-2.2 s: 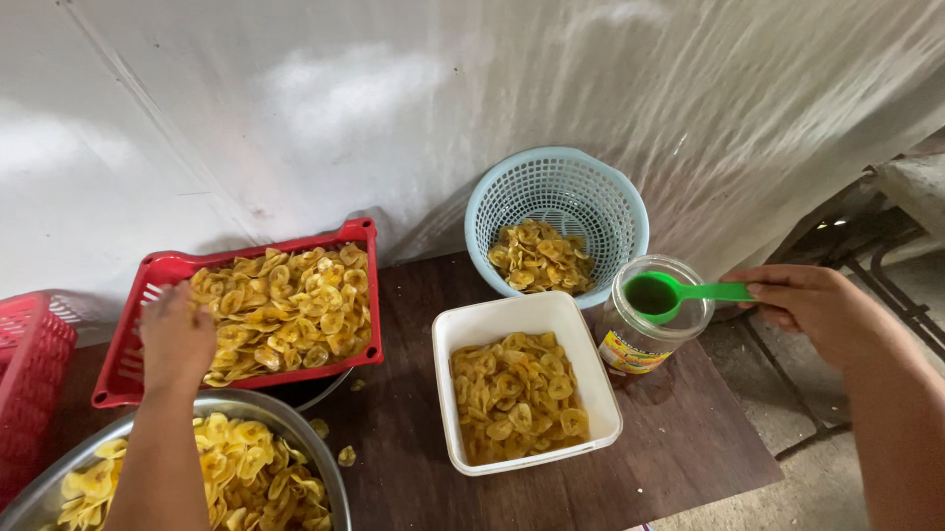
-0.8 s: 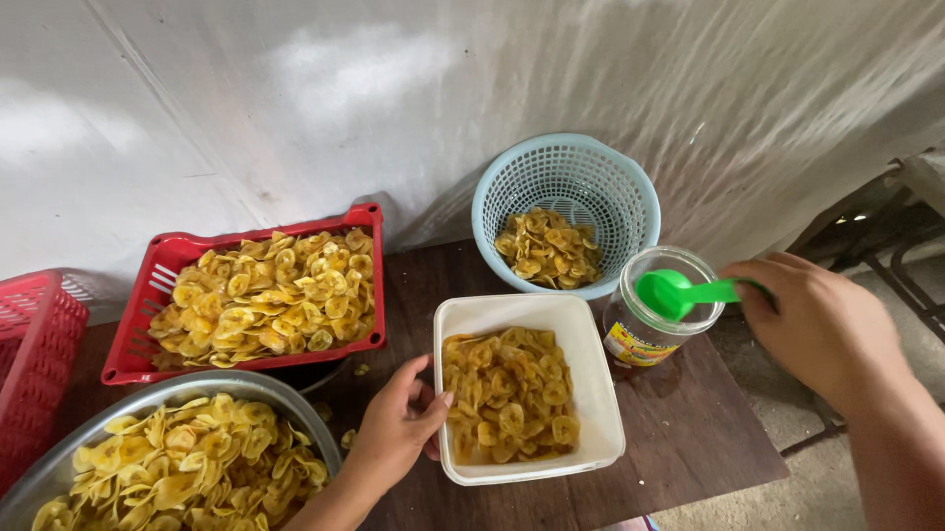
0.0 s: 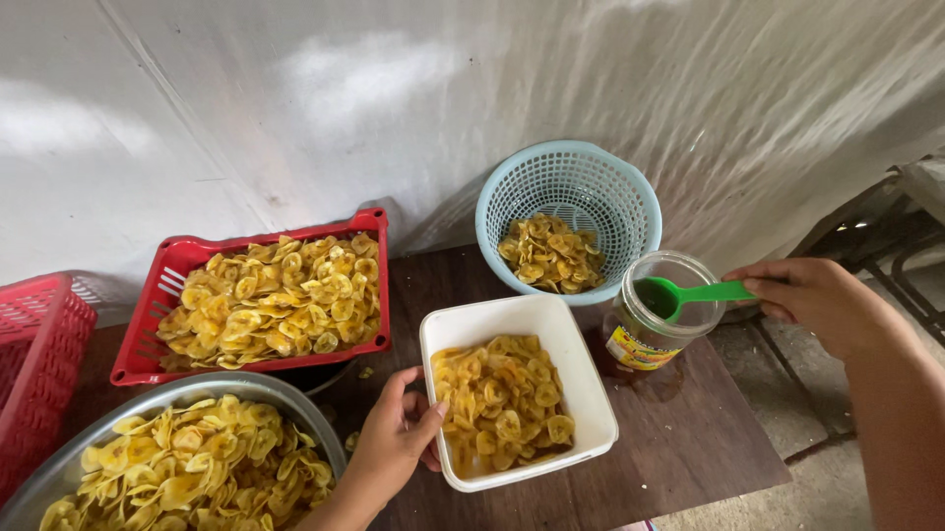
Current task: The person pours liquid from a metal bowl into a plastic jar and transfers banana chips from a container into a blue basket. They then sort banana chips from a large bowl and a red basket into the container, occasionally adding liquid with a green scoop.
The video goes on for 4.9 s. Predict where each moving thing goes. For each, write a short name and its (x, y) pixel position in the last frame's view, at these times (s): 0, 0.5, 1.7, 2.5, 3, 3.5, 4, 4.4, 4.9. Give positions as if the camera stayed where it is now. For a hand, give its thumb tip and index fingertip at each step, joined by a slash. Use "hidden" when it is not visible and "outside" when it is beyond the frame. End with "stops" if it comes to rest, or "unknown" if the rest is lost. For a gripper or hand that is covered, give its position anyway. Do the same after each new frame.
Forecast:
green plastic scoop: (685, 295) (647, 273) (657, 320) stops
white square plastic container of banana chips: (517, 391) (526, 378) (492, 364) (481, 341) (486, 361) (488, 368) (490, 378) (489, 393) (493, 381)
left hand: (446, 408)/(435, 376) (456, 392)/(445, 367) (425, 381)/(407, 360) (391, 370)/(390, 348) (398, 393)/(396, 372) (406, 399)/(394, 380) (405, 411)/(390, 384) (410, 425)/(405, 405) (407, 410)/(408, 388)
right hand: (751, 288)/(736, 283) (734, 272)/(714, 261) (565, 379)/(581, 335) (579, 373)/(576, 315) (578, 382)/(573, 329) (575, 382)/(571, 327) (578, 388)/(574, 336) (575, 398)/(570, 348) (574, 396)/(568, 344)

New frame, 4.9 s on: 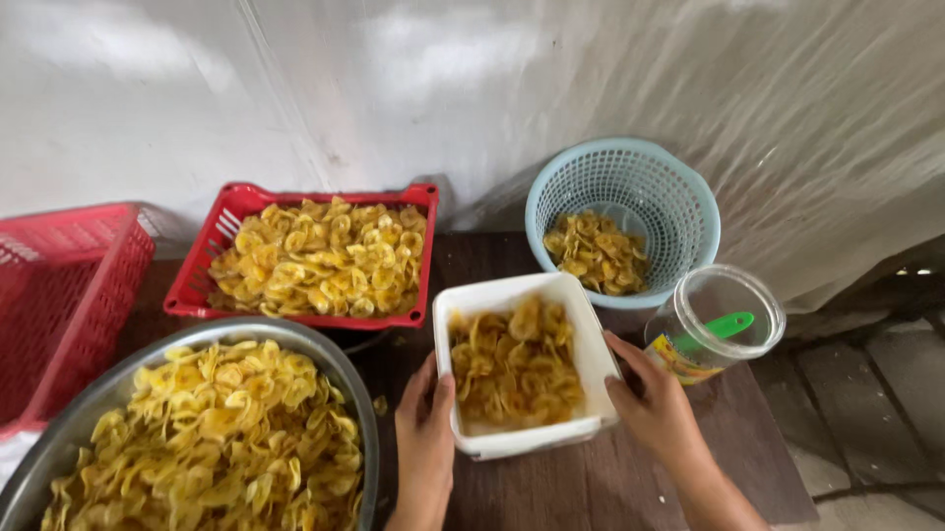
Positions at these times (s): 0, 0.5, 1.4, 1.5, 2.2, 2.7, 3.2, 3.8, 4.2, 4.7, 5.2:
white square plastic container of banana chips: (526, 364) (526, 354) (517, 360) (519, 365) (519, 372) (519, 362) (521, 359) (512, 362) (518, 353) (520, 349) (512, 350)
left hand: (444, 377)/(445, 357) (446, 372)/(445, 350) (442, 386)/(437, 365) (440, 384)/(432, 360) (438, 387)/(430, 364) (438, 374)/(429, 348) (439, 376)/(426, 350) (434, 395)/(425, 367) (437, 384)/(422, 350) (438, 379)/(425, 347) (430, 380)/(419, 350)

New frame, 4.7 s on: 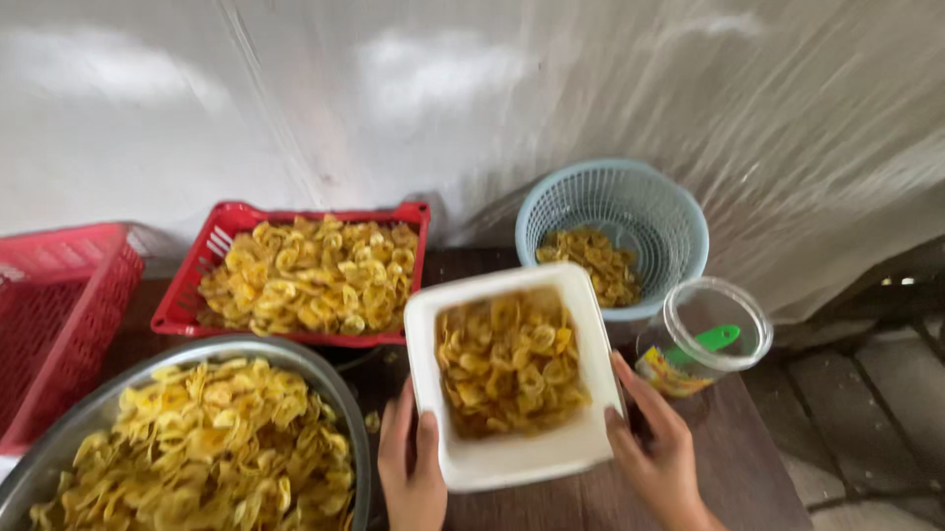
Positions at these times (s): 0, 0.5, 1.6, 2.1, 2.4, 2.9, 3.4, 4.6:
white square plastic container of banana chips: (512, 376) (504, 377) (511, 398) (506, 387) (507, 382) (512, 385) (514, 365) (513, 375)
left hand: (430, 408)/(417, 376) (422, 410)/(411, 378) (427, 418)/(423, 397) (424, 409)/(420, 385) (424, 404)/(416, 379) (424, 410)/(411, 381) (430, 387)/(420, 358) (434, 395)/(424, 366)
right hand: (607, 404)/(611, 353) (601, 401)/(605, 348) (605, 428)/(602, 370) (600, 416)/(597, 358) (596, 404)/(598, 352) (606, 405)/(612, 352) (603, 393)/(608, 340) (603, 396)/(608, 329)

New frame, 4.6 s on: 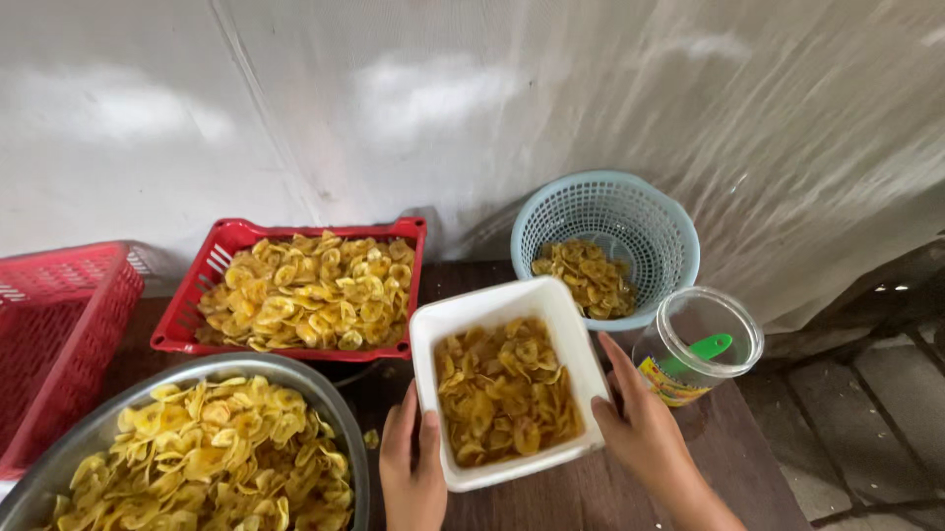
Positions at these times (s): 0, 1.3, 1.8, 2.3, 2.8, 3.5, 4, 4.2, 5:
left hand: (431, 405)/(420, 377) (425, 418)/(413, 385) (428, 423)/(413, 388) (431, 426)/(417, 395) (429, 425)/(421, 395) (428, 418)/(414, 384) (428, 421)/(414, 387) (430, 408)/(416, 372) (429, 421)/(417, 391)
right hand: (597, 403)/(601, 337) (600, 405)/(600, 340) (604, 408)/(602, 348) (605, 415)/(602, 354) (605, 420)/(602, 361) (605, 404)/(605, 347) (604, 404)/(606, 348) (605, 403)/(608, 345) (602, 419)/(601, 361)

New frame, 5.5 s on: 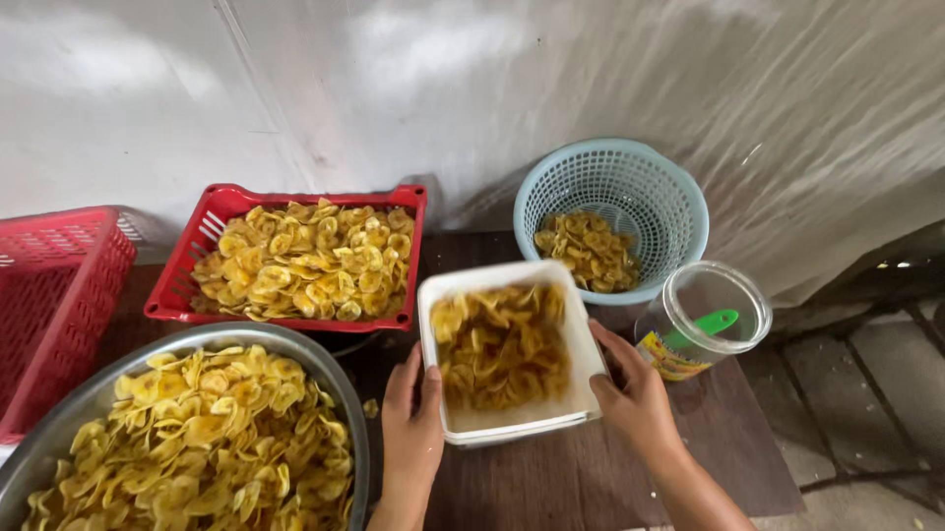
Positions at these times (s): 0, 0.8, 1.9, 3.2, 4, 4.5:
white square plastic container of banana chips: (511, 353) (511, 371) (505, 359) (509, 373) (513, 373) (519, 356)
left hand: (432, 383)/(421, 357) (426, 388)/(414, 360) (426, 402)/(410, 363) (432, 395)/(424, 372) (434, 386)/(420, 358) (442, 378)/(429, 353)

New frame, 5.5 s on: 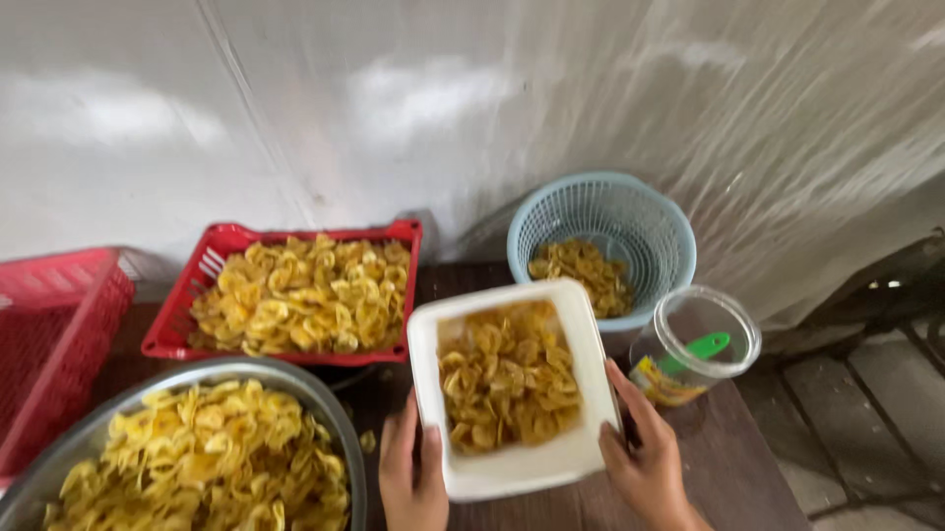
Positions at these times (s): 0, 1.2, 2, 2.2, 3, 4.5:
left hand: (436, 422)/(418, 384) (435, 417)/(426, 390) (435, 426)/(428, 402) (436, 416)/(427, 391) (420, 426)/(415, 406) (431, 419)/(422, 396)
right hand: (605, 418)/(605, 359) (605, 431)/(604, 361) (605, 429)/(602, 365) (609, 423)/(607, 353) (597, 443)/(587, 373) (609, 429)/(602, 359)

